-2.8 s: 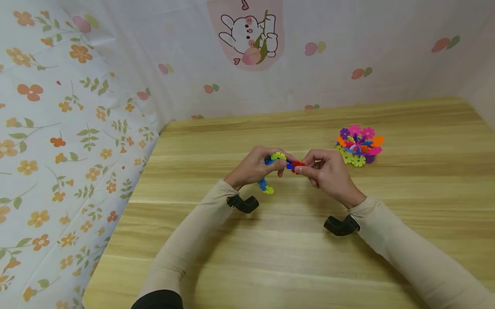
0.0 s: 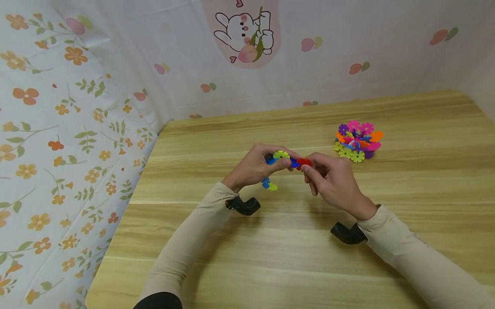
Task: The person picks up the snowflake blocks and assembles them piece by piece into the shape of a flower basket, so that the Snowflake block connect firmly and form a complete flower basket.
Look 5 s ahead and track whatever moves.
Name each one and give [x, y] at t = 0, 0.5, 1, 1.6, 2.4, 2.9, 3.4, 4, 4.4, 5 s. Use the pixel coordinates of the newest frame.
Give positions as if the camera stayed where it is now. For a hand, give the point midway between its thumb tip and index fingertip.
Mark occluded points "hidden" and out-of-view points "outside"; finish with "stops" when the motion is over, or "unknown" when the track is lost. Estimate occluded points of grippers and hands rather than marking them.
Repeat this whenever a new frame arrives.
blue and lime snowflake block arch: [271, 160] [279, 143] [283, 136] stops
red snowflake block: [304, 164] [317, 153] [316, 154] [311, 151] [303, 150] stops
multicolored snowflake block basket body: [358, 140] [358, 140] [358, 140] [358, 140] [358, 140] [349, 143] [358, 141] [328, 172] [290, 175] [289, 179]
left hand: [300, 161] [284, 142] [272, 157] [269, 155] [269, 154] [296, 131] [352, 138] [323, 168] [285, 174] [258, 155]
right hand: [305, 172] [316, 158] [316, 157] [315, 151] [307, 150] [343, 130] [373, 137] [338, 170] [303, 174] [315, 167]

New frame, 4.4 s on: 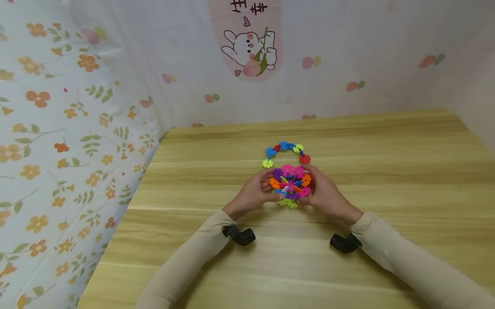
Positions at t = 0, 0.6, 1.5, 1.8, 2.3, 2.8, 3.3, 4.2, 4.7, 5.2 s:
blue and lime snowflake block arch: [285, 146] [285, 146] [284, 143] [286, 137] [292, 138] [293, 138] [296, 151] [296, 157] [296, 159] [293, 157]
red snowflake block: [305, 160] [305, 160] [304, 163] [304, 160] [309, 164] [312, 165] [315, 176] [312, 175] [311, 178] [310, 180]
left hand: [285, 183] [259, 164] [268, 162] [269, 158] [272, 161] [272, 160] [298, 159] [313, 178] [309, 170] unknown
right hand: [302, 184] [315, 177] [308, 161] [310, 160] [316, 162] [319, 164] [322, 175] [322, 175] [320, 175] [317, 178]

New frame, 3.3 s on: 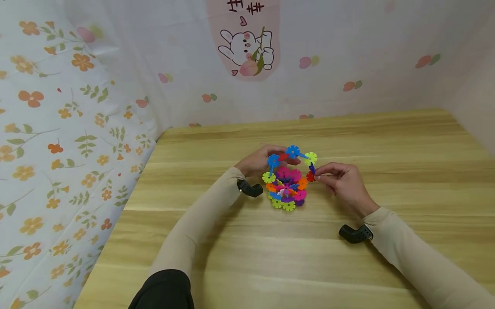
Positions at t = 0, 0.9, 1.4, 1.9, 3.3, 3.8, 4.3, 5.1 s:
blue and lime snowflake block arch: [293, 152] [292, 158] [292, 160] [289, 158] [293, 153] [290, 153] [281, 153] [287, 156]
red snowflake block: [312, 176] [309, 176] [308, 179] [307, 180] [310, 174] [309, 171] [304, 167] [310, 169]
left hand: [296, 159] [310, 179] [306, 170] unknown
right hand: [319, 176] [319, 175] [317, 175] [314, 178] [317, 173] [314, 173] [278, 195] [278, 186]

